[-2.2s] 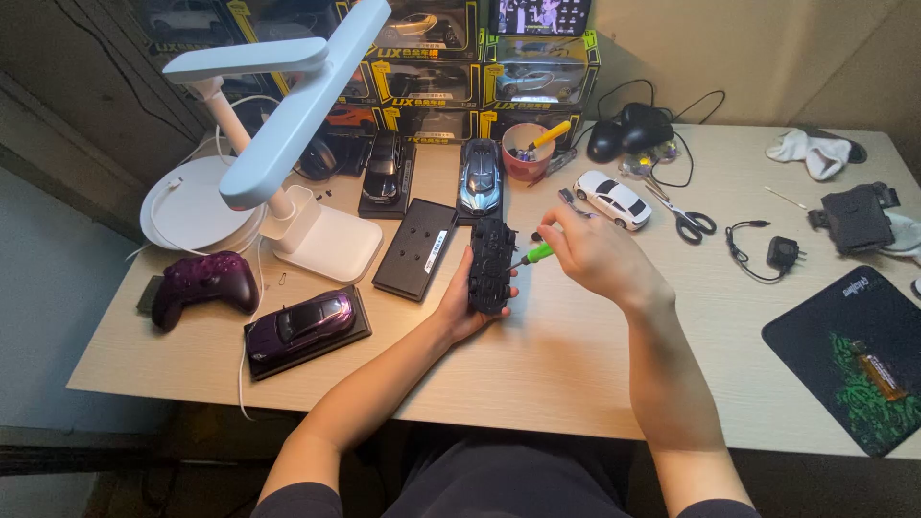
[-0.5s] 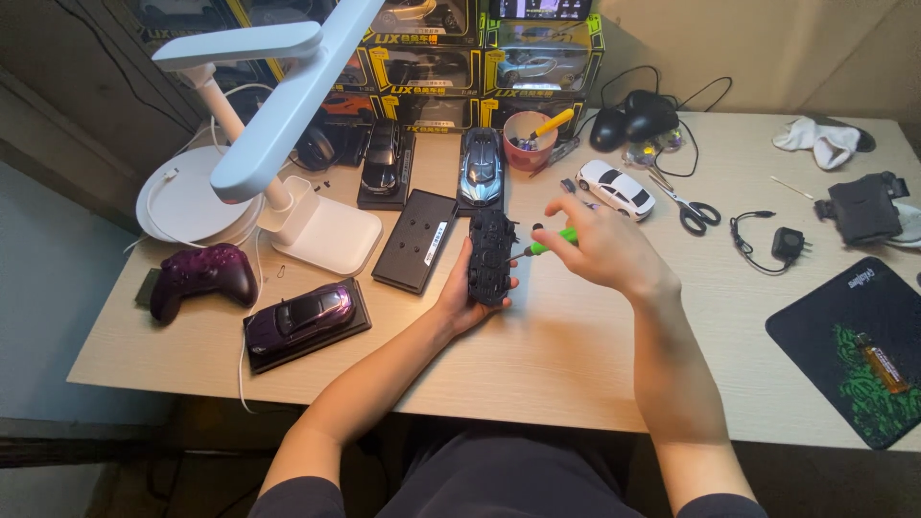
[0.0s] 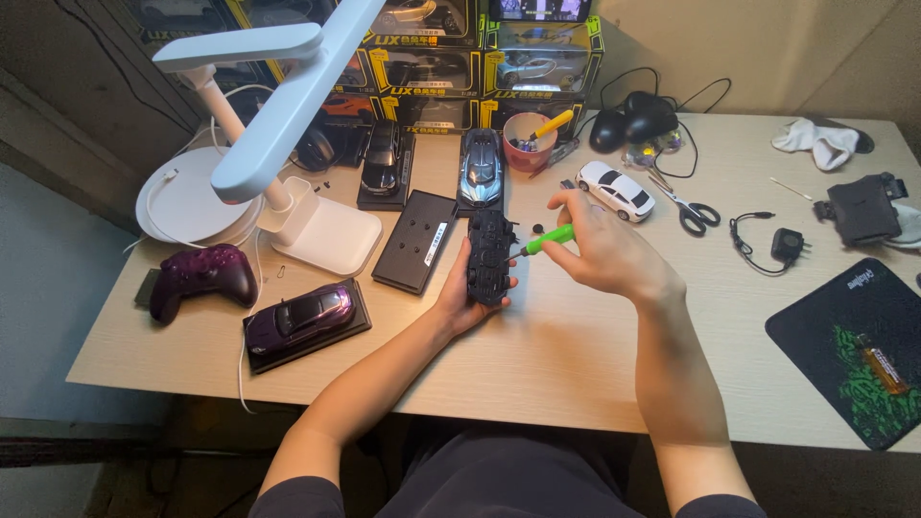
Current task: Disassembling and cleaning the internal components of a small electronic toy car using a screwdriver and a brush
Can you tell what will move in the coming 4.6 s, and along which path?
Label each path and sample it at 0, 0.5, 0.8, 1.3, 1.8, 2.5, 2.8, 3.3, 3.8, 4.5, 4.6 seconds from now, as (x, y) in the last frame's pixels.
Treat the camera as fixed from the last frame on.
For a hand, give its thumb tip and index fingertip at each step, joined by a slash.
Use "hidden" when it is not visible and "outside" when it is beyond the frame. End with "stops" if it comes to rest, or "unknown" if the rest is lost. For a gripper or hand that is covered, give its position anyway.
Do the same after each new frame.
green-handled screwdriver: (545, 240) (545, 242) (544, 242) (545, 241) (570, 210) (551, 257) (549, 255) (556, 215) (552, 229) (542, 233) (542, 232)
right hand: (548, 243)/(555, 208) (544, 228)/(549, 218) (549, 230)/(548, 216) (542, 244)/(549, 216) (578, 183)/(578, 165) (511, 258)/(522, 261) (512, 251)/(519, 257) (558, 199)/(570, 210) (554, 211)/(563, 213) (538, 220)/(543, 222) (539, 220)/(546, 222)

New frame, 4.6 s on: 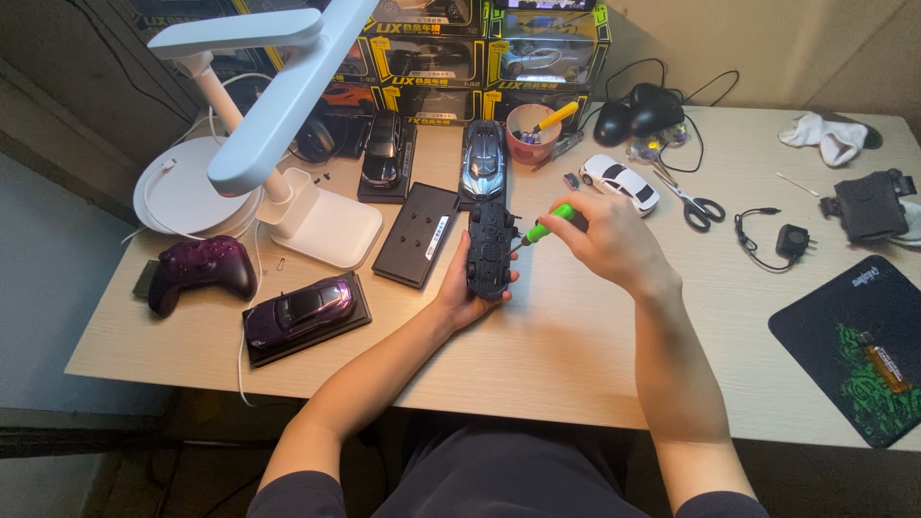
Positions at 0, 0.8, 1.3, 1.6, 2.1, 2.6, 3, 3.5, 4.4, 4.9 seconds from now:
right hand: (543, 214)/(550, 216) (547, 208)/(557, 212) (553, 212)/(547, 202) (549, 214)/(552, 204) (534, 241)/(549, 210) (547, 236)/(552, 208) (542, 242)/(557, 205) (548, 233)/(555, 208) stops

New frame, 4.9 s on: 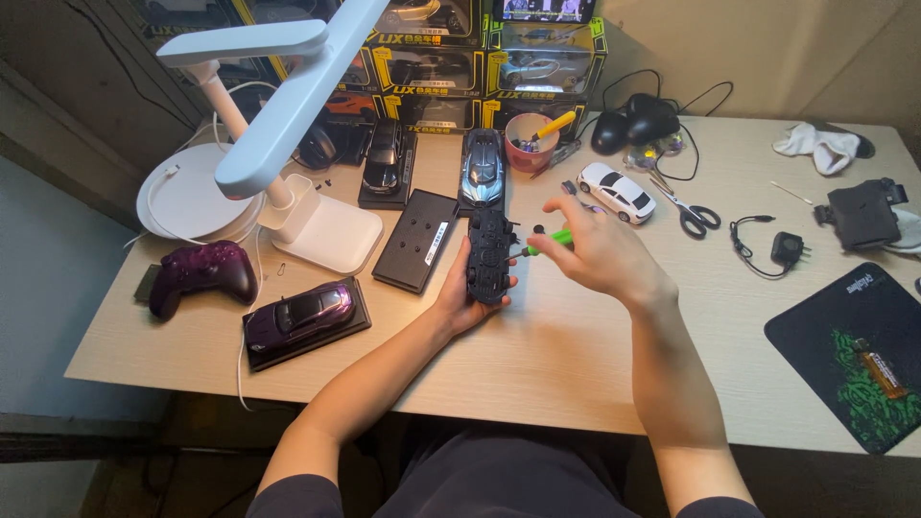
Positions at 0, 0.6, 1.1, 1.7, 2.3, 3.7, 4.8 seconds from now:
dark purple toy car with black chassis: (489, 258) (489, 258) (488, 257) (490, 258) (489, 256) (497, 244) (471, 235)
green-handled screwdriver: (547, 243) (547, 242) (546, 244) (571, 208) (536, 260) (526, 285) (547, 221)
left hand: (465, 235)/(509, 253) (465, 236)/(509, 253) (465, 236)/(509, 254) (465, 236)/(510, 253) (463, 237)/(508, 257) (513, 264)/(491, 227) (486, 261)/(474, 230)
right hand: (541, 237)/(547, 212) (538, 248)/(553, 208) (547, 239)/(550, 214) (562, 208)/(563, 205) (508, 266)/(524, 267) (496, 259)/(492, 252) (557, 232)/(557, 221)

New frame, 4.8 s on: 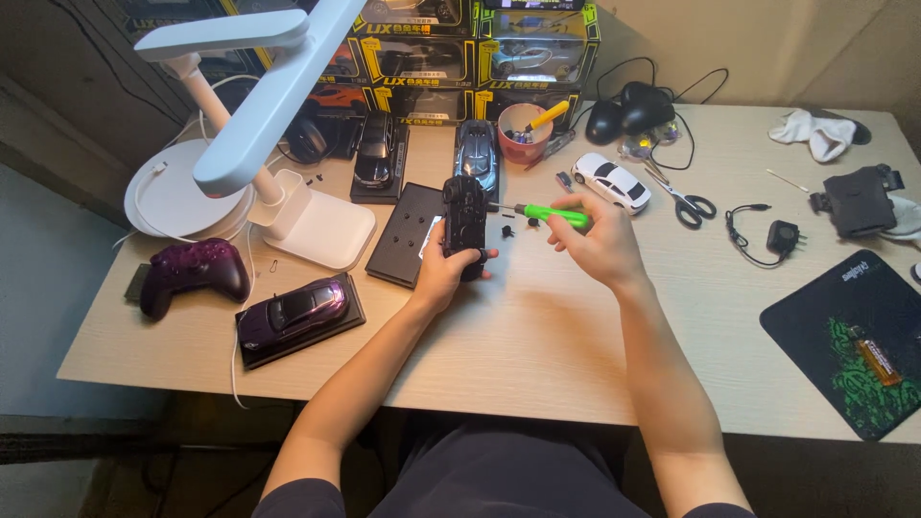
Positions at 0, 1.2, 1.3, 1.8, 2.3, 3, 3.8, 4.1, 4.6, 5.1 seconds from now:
dark purple toy car with black chassis: (465, 227) (445, 215) stops
green-handled screwdriver: (541, 213) (514, 236) stops
left hand: (480, 254)/(468, 222) (457, 229)/(442, 203) (458, 229)/(442, 204) (457, 231)/(440, 204) (460, 235)/(439, 202) stops
right hand: (552, 224)/(551, 212) (527, 241)/(519, 241) (527, 241)/(519, 241) (527, 241)/(519, 241) (521, 241)/(523, 254) (524, 244)/(527, 220) (525, 240)/(539, 210) (520, 246)/(538, 205) (526, 244)/(541, 193) (532, 227)/(534, 206)

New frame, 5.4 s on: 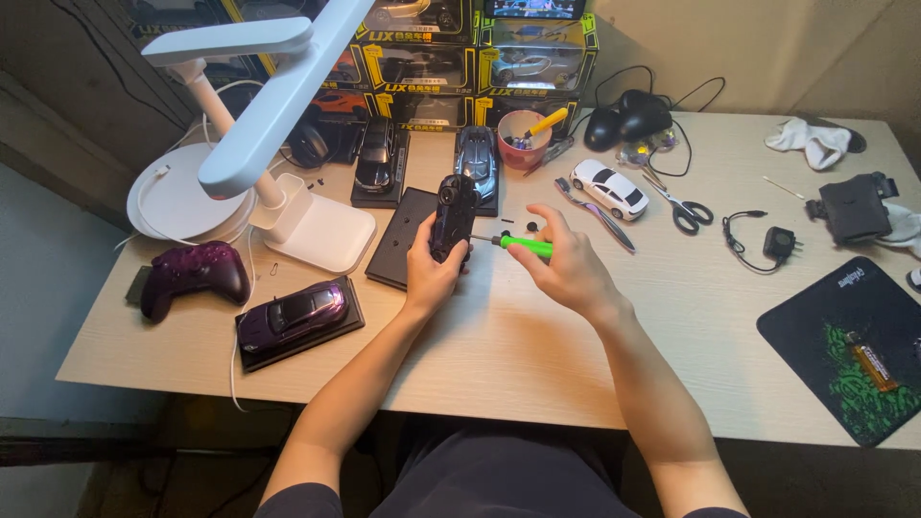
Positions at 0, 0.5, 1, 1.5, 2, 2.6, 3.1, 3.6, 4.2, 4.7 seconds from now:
dark purple toy car with black chassis: (453, 220) (453, 220) (458, 223) (476, 233) (481, 240) (481, 241) (494, 245) stops
green-handled screwdriver: (512, 243) (514, 242) (555, 234) (517, 251) (518, 252) (517, 254) (527, 282) stops
left hand: (463, 243)/(443, 213) (462, 243)/(442, 214) (468, 245)/(450, 214) (479, 255)/(463, 219) (482, 258)/(471, 220) (481, 258)/(473, 222) (476, 265)/(485, 230) (476, 267)/(492, 234) (477, 271)/(488, 231) (476, 266)/(485, 228)
right hand: (519, 249)/(530, 210) (530, 242)/(529, 211) (546, 211)/(546, 215) (492, 250)/(496, 245) (501, 252)/(500, 246) (498, 252)/(498, 247) (498, 253)/(501, 254) (507, 254)/(507, 248) (504, 258)/(501, 254) (499, 253)/(499, 252)

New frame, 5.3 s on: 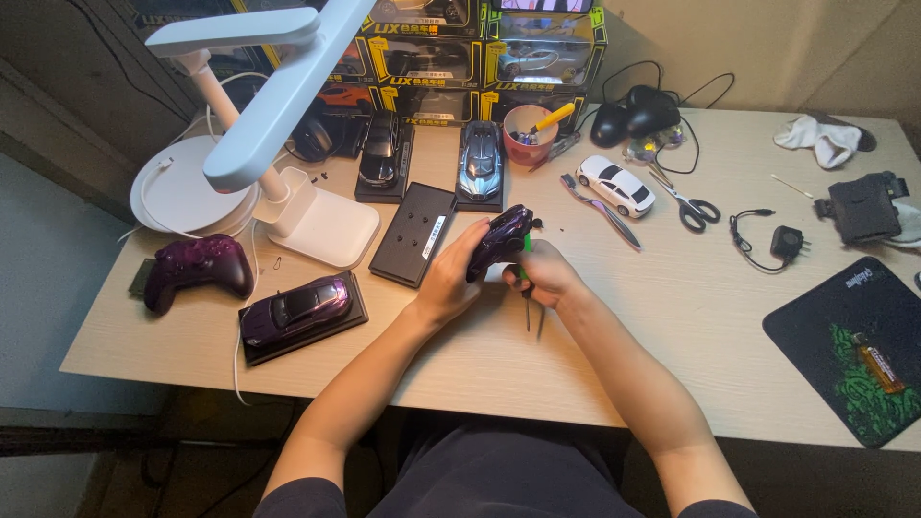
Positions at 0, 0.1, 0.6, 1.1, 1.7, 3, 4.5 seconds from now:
dark purple toy car with black chassis: (499, 242) (499, 241) (496, 240) (479, 227) (475, 235) (464, 226) (463, 225)
green-handled screwdriver: (525, 279) (524, 278) (524, 278) (542, 258) (569, 211) (515, 260) (507, 266)
left hand: (481, 266)/(490, 226) (482, 266)/(490, 225) (484, 262)/(488, 224) (485, 255)/(465, 216) (491, 249)/(477, 223) (469, 230)/(463, 223) (471, 240)/(453, 216)
right hand: (501, 250)/(499, 249) (501, 251)/(499, 250) (497, 248)/(499, 250) (529, 212)/(517, 227) (569, 202)/(570, 206) (513, 256)/(516, 255) (506, 276)/(505, 258)

